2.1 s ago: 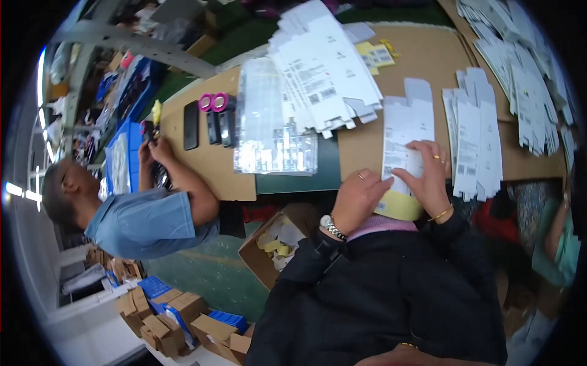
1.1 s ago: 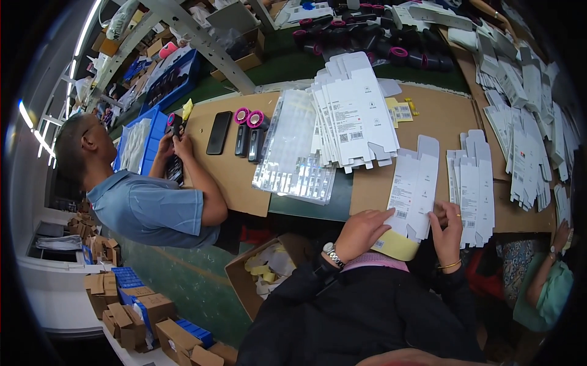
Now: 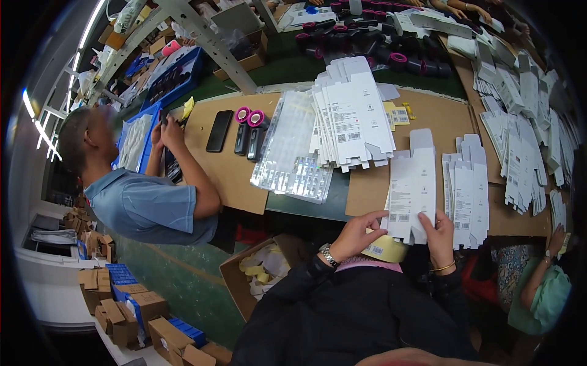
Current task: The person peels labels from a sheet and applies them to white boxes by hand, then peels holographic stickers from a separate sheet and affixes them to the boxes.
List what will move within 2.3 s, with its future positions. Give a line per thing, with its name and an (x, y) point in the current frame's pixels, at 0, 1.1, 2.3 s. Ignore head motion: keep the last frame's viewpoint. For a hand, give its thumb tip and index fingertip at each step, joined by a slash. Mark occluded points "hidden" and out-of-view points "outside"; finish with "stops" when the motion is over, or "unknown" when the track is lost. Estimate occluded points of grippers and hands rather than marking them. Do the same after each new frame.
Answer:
yellow barcode label strip: (385, 248) (381, 246) (388, 226)
flat white box: (412, 190) (472, 204) (472, 204)
right hand: (421, 215)/(421, 208) (395, 243)/(401, 220) (395, 238)/(399, 231)

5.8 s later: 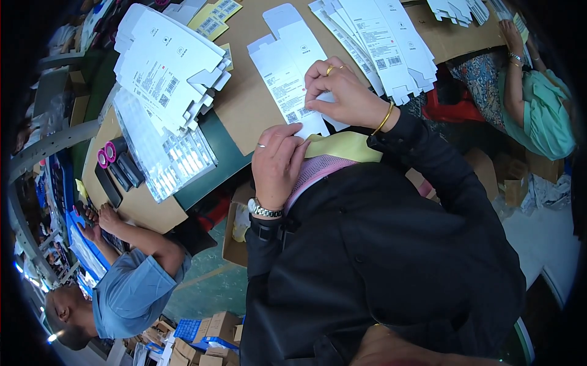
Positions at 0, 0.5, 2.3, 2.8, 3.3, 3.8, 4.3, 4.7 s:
yellow barcode label strip: (343, 146) (337, 144) (327, 154) (342, 141) (345, 125) (351, 101) (348, 95) (313, 79)
flat white box: (293, 73) (293, 73) (291, 78) (382, 33) (373, 35) hidden hidden hidden
stack of flat white boxes: (378, 48) (378, 48) (378, 48) (378, 48) (371, 32) (375, 31) (365, 4) (382, 6)
left hand: (306, 143)/(300, 143) (306, 141)/(300, 139) (300, 144)/(296, 142) (309, 145)/(305, 141) (333, 124)/(330, 119) (347, 78)/(343, 79) (350, 67)/(342, 67) (360, 79)/(352, 72)
right hand: (312, 105)/(315, 102) (306, 105)/(302, 83) (336, 102)/(335, 73) (408, 39)/(413, 21) (401, 33)/(403, 26) (382, 36)/(381, 30) (387, 45)/(383, 22) (365, 57)/(359, 32)

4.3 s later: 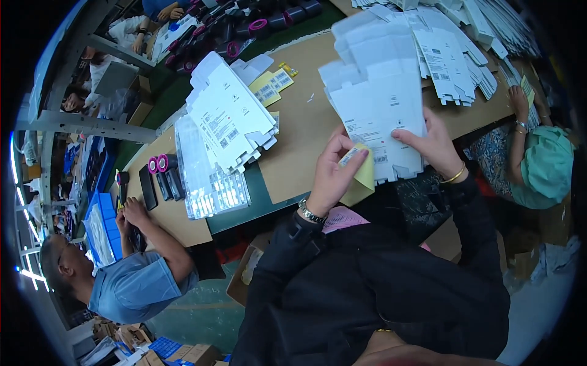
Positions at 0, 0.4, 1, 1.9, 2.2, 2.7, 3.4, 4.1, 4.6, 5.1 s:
yellow barcode label strip: (360, 172) (336, 157) (361, 189) (279, 218) (290, 212) (250, 153) (268, 123) (304, 162) (328, 171) (317, 196)
stack of flat white boxes: (378, 102) (392, 102) (368, 95) (261, 62) (349, 57) (338, 60) stops
stack of flat white boxes: (231, 112) (231, 112) (231, 112) (231, 112) (231, 112) (231, 112) (235, 107) (261, 73) (289, 106) (350, 44)
left hand: (364, 151)/(359, 150) (372, 160)/(367, 154) (336, 169)/(334, 170) (263, 205)/(264, 202) (274, 200)/(275, 197) (209, 149)/(211, 149) (230, 113)/(233, 114) (279, 139)/(276, 134) (301, 153)/(303, 150) (293, 173)/(295, 171)
right hand: (395, 134)/(397, 112) (380, 142)/(379, 120) (383, 123)/(383, 102) (284, 59)/(292, 46) (355, 57)/(357, 53) (258, 81)/(267, 79) (243, 97)/(245, 99) (298, 111)/(292, 85) (316, 127)/(314, 100) (354, 42)/(356, 37)

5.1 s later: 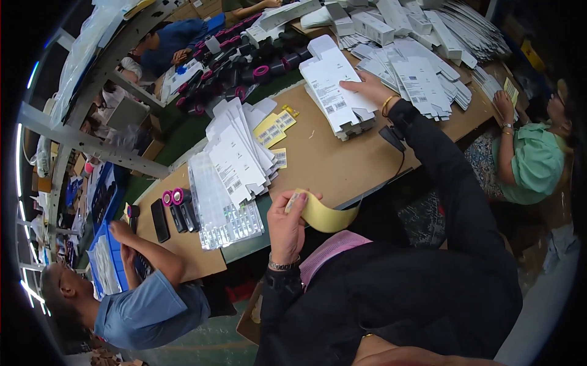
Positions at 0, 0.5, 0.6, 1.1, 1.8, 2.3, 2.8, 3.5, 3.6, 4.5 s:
yellow barcode label strip: (325, 215) (282, 220) (276, 215) (270, 184) (274, 176) (329, 182) (378, 120) (388, 121) (387, 121) (390, 126)
stack of flat white boxes: (238, 151) (238, 151) (238, 151) (240, 146) (240, 140) (279, 128) (316, 77) (335, 71) (334, 71) (341, 68)
left hand: (302, 196)/(304, 196) (252, 203)/(253, 198) (234, 193)/(235, 187) (227, 165)/(230, 165) (235, 163)/(239, 158) (293, 177)/(294, 173) (308, 109)/(312, 107) (343, 88)/(345, 87) (341, 89)/(343, 88) (354, 86)/(355, 87)
right hand: (340, 82)/(342, 77) (337, 82)/(346, 65) (309, 99)/(312, 86) (249, 144)/(264, 147) (261, 148)/(263, 135) (301, 171)/(292, 144) (332, 80)/(328, 73) (354, 69)/(346, 66) (354, 71)/(347, 67) (361, 70)/(360, 68)

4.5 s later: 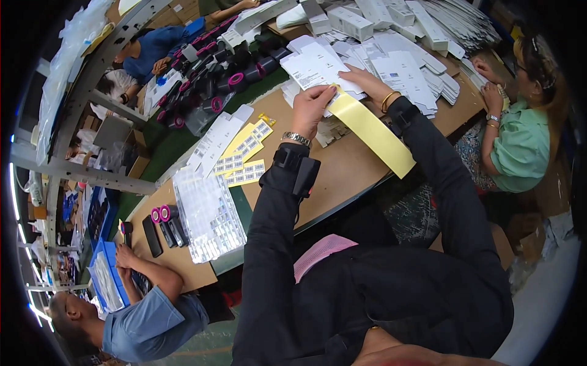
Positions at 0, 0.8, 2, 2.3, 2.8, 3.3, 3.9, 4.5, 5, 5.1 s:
yellow barcode label strip: (371, 129) (351, 141) (358, 178) (361, 185) (355, 188) (368, 196) (360, 189) (315, 222) (323, 231) (329, 235)
flat white box: (218, 140) (218, 140) (225, 132) (217, 135) (267, 74) (318, 70) (320, 77) stops
left hand: (332, 90)/(333, 90) (302, 115)/(305, 111) (222, 155)/(197, 145) (203, 146)/(194, 144) (255, 103)/(260, 103) (304, 83)/(303, 90) (305, 120)/(305, 132) (296, 215)/(299, 221) (296, 224)/(300, 230) (299, 225)/(303, 231)
right hand: (339, 72)/(339, 68) (343, 74)/(350, 61) (359, 180)/(357, 166) (361, 179)/(356, 163) (355, 184)/(350, 176) (367, 191)/(362, 183) (361, 193)/(356, 185) (323, 226)/(318, 220) (337, 236)/(332, 226) (341, 236)/(335, 227)

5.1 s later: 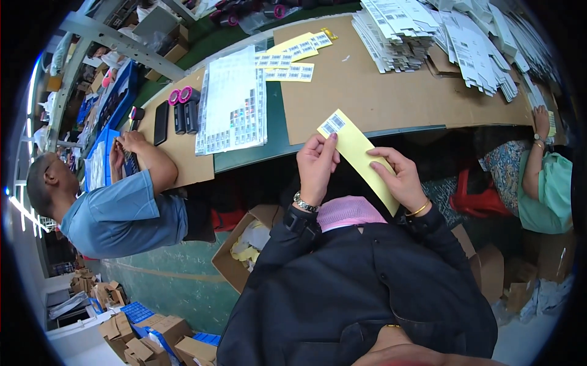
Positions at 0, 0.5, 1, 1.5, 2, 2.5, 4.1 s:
yellow barcode label strip: (361, 158) (367, 165) (360, 165) (359, 165) (361, 162) (322, 137) (257, 33)
left hand: (333, 135)/(334, 144) (335, 142)/(337, 144) (320, 140)/(324, 143) (317, 140)/(321, 141) (331, 146)/(332, 146) (286, 128)/(291, 127) (230, 44)/(235, 43)
right hand: (373, 165)/(370, 153) (372, 169)/(369, 156) (374, 173)/(372, 159) (374, 173)/(373, 159) (379, 174)/(376, 165) (388, 169)/(384, 162) (373, 98)/(371, 96)

